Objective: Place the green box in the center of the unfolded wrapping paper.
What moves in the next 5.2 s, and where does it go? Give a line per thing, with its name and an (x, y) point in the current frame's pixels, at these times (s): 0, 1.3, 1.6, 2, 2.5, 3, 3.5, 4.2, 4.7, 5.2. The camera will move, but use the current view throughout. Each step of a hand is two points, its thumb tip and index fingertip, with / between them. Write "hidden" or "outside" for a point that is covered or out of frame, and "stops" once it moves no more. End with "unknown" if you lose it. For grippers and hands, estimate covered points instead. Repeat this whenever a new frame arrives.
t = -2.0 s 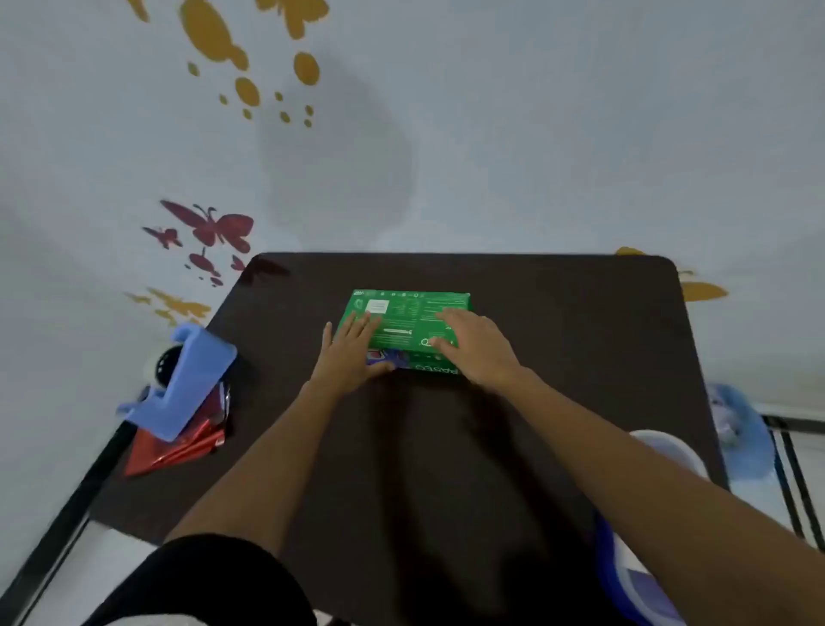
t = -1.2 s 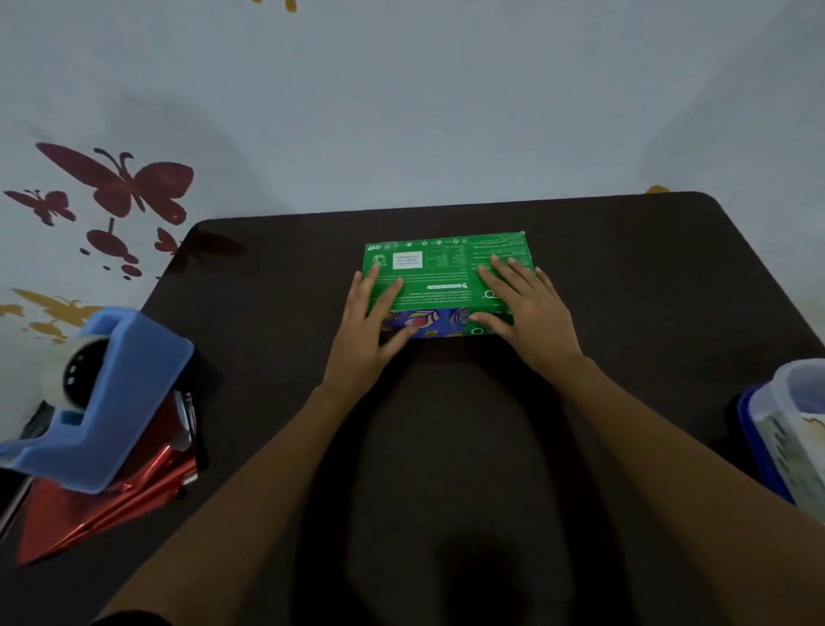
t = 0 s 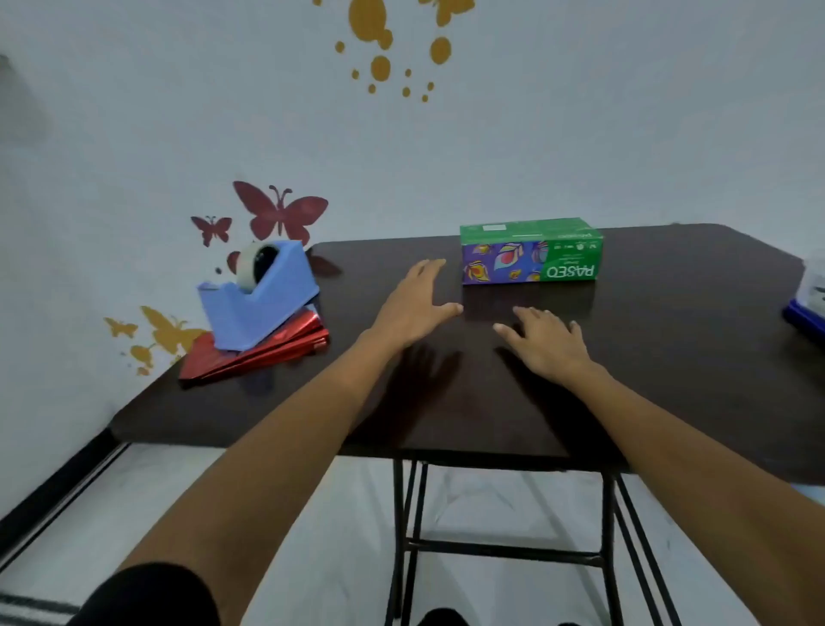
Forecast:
red and silver foil wrapping paper: (258, 351) (310, 332) (441, 335) (557, 340) (532, 315) (487, 302) (471, 276) (457, 276) (450, 307) (431, 351)
left hand: (459, 305)/(439, 255) (251, 299)/(209, 296) (281, 281)/(211, 240) (569, 394)/(533, 326) (450, 310)/(468, 304) (565, 331)/(555, 314) (397, 256)/(394, 249) (415, 276)/(423, 265) (309, 181)/(333, 135) (431, 329)/(373, 302)
right hand: (496, 324)/(515, 307) (351, 320)/(363, 312) (483, 323)/(492, 315) (554, 321)/(572, 327) (564, 297)/(567, 309) (538, 295)/(545, 308) (591, 288)/(599, 294) (480, 265)/(484, 266) (554, 208)/(574, 227) (475, 330)/(498, 285)

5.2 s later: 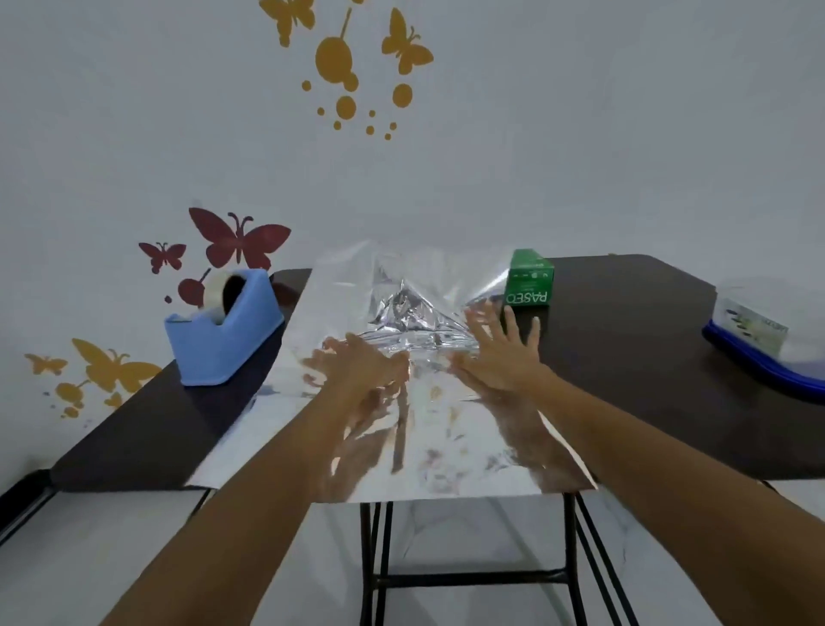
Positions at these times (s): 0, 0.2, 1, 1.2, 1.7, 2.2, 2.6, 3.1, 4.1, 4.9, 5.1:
green Paseo tissue box: (526, 279) (526, 279) (484, 265) (495, 268) (551, 297) (612, 263) (509, 274) (463, 309) stops
red and silver foil wrapping paper: (410, 374) (406, 382) (407, 373) (409, 377) (447, 377) (462, 373) stops
left hand: (404, 354)/(346, 328) (450, 348)/(419, 290) (430, 330)/(409, 315) (430, 328)/(407, 313) (454, 300)/(431, 297) (487, 350)/(465, 328) (431, 287)/(410, 257) (433, 327)/(434, 280) (458, 327)/(437, 284) (357, 294)/(349, 278) (442, 314)/(419, 258)
right hand: (447, 354)/(465, 311) (450, 350)/(470, 321) (491, 294)/(506, 248) (497, 294)/(516, 263) (512, 299)/(565, 271) (576, 264)/(626, 235) (496, 284)/(509, 256) (479, 325)/(478, 255) (502, 359)/(556, 322) (535, 308)/(563, 293) (510, 330)/(555, 304)

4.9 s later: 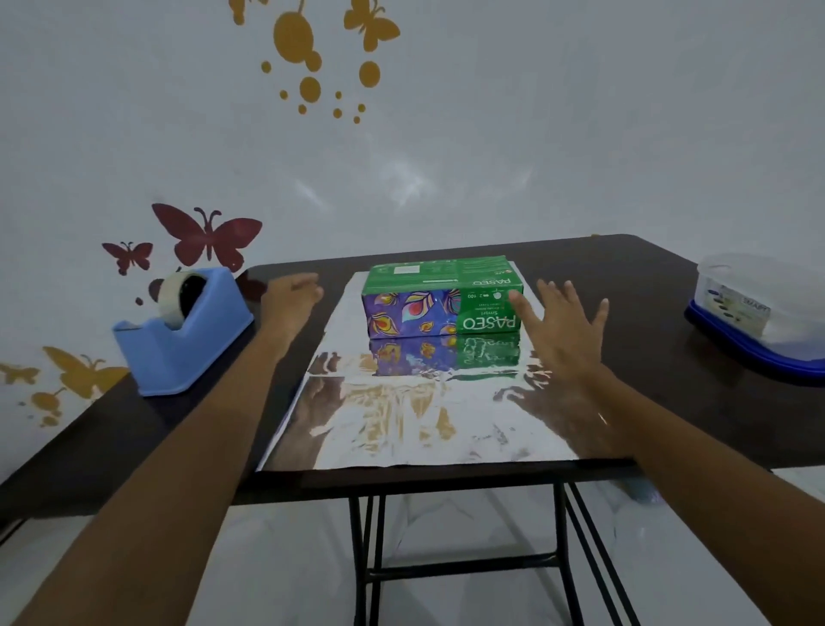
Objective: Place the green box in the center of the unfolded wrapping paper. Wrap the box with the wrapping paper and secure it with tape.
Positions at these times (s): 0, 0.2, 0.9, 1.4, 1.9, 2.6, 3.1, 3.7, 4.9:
left hand: (325, 289)/(317, 273) (413, 307)/(388, 249) (411, 316)/(396, 277) (321, 296)/(331, 298) (350, 330)/(353, 325) (326, 308)/(330, 308) (365, 244)/(364, 238) (383, 272)/(383, 264) (350, 274)/(361, 268)
right hand: (510, 297)/(540, 279) (485, 321)/(533, 290) (481, 342)/(526, 315) (490, 298)/(535, 265) (468, 313)/(484, 275) (515, 251)/(524, 251) (503, 207)/(499, 231) (479, 239)/(496, 254) (451, 260)/(463, 271)

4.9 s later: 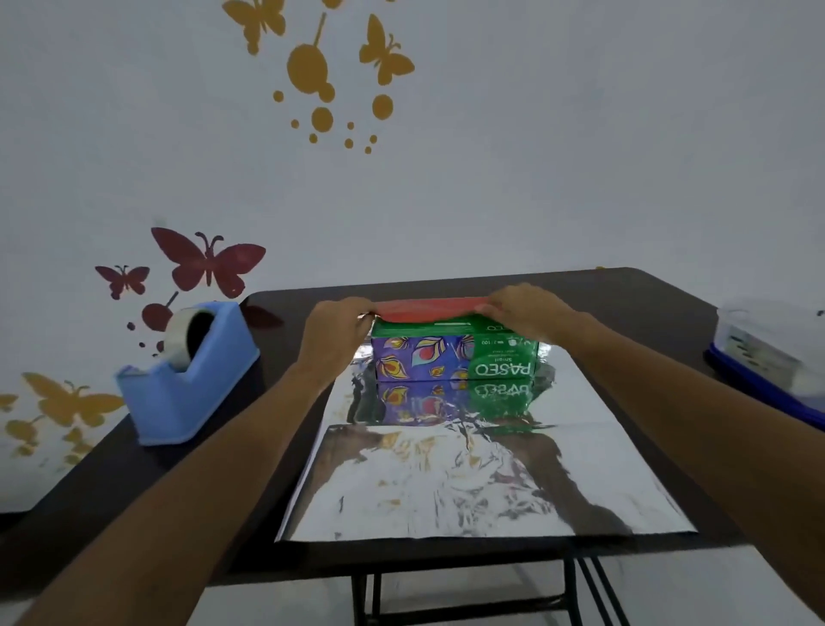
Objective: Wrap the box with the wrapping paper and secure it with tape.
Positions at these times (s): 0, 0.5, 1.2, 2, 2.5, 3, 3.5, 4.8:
blue tape dispenser: (190, 372) (190, 372) (190, 372) (190, 372) (190, 372) (190, 372) (195, 368) (288, 367)
left hand: (368, 313)/(378, 307) (423, 346)/(425, 295) (442, 358)/(439, 314) (443, 355)/(434, 315) (440, 359)/(433, 329) (333, 321)/(300, 283) (207, 392)/(141, 390) (269, 330)/(244, 366)
right hand: (473, 302)/(484, 312) (479, 351)/(470, 311) (480, 351)/(475, 309) (487, 355)/(497, 314) (447, 348)/(443, 320) stops

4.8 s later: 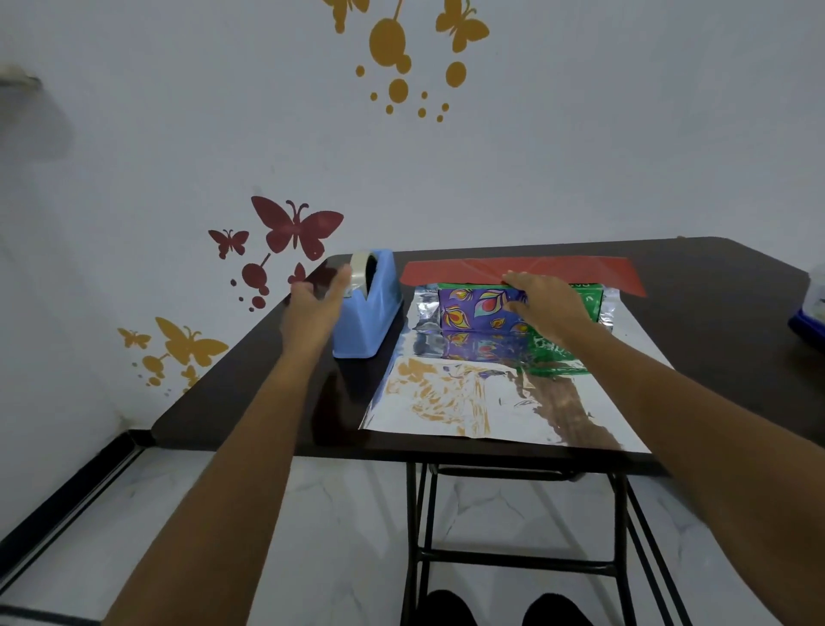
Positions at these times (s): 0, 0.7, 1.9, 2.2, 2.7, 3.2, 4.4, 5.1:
blue tape dispenser: (366, 305) (368, 305) (367, 306) (366, 303) (364, 296) (363, 298) (377, 283) (377, 283)
left hand: (353, 269)/(330, 302) (360, 274)/(354, 290) (358, 281)/(361, 280) (355, 257)/(353, 261) (377, 274)/(375, 286) (372, 291)/(376, 302) (489, 259)/(481, 267) (477, 288)/(472, 285)

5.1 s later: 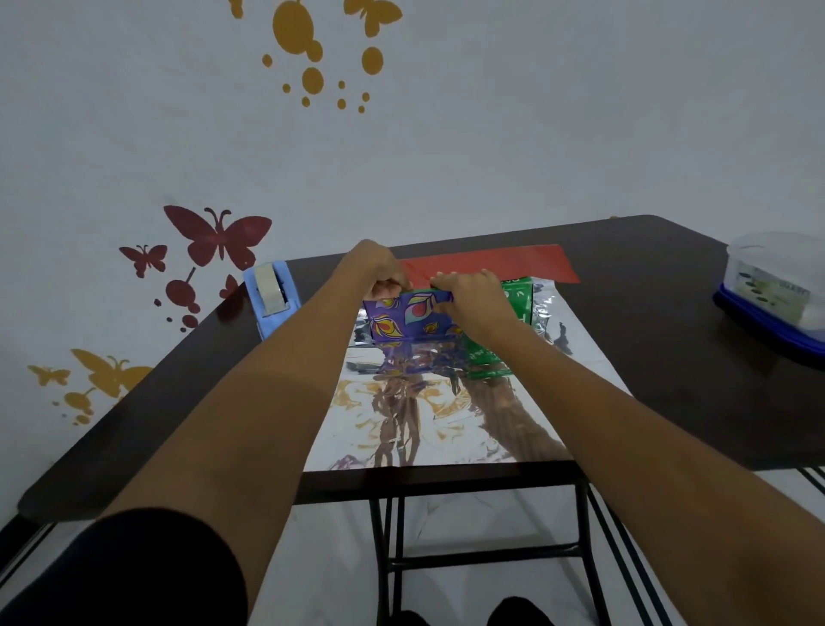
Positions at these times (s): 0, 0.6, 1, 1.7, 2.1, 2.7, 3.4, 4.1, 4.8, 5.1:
blue tape dispenser: (275, 302) (275, 302) (275, 302) (275, 302) (275, 302) (263, 320) (253, 333) stops
left hand: (406, 292)/(398, 290) (410, 289)/(391, 289) (375, 298)/(383, 296) (411, 290)/(389, 297) (397, 278)/(380, 278) (330, 315)/(253, 328) (213, 291)/(239, 313) (241, 293)/(236, 301) (241, 333)/(241, 346) (241, 334)/(240, 347)
right hand: (433, 302)/(432, 274) (433, 302)/(431, 273) (432, 303)/(430, 274) (433, 302)/(432, 273) (433, 303)/(431, 273) (415, 303)/(428, 272) (265, 342)/(279, 316) (236, 345)/(257, 321) (250, 351)/(264, 324) (252, 351)/(262, 325)

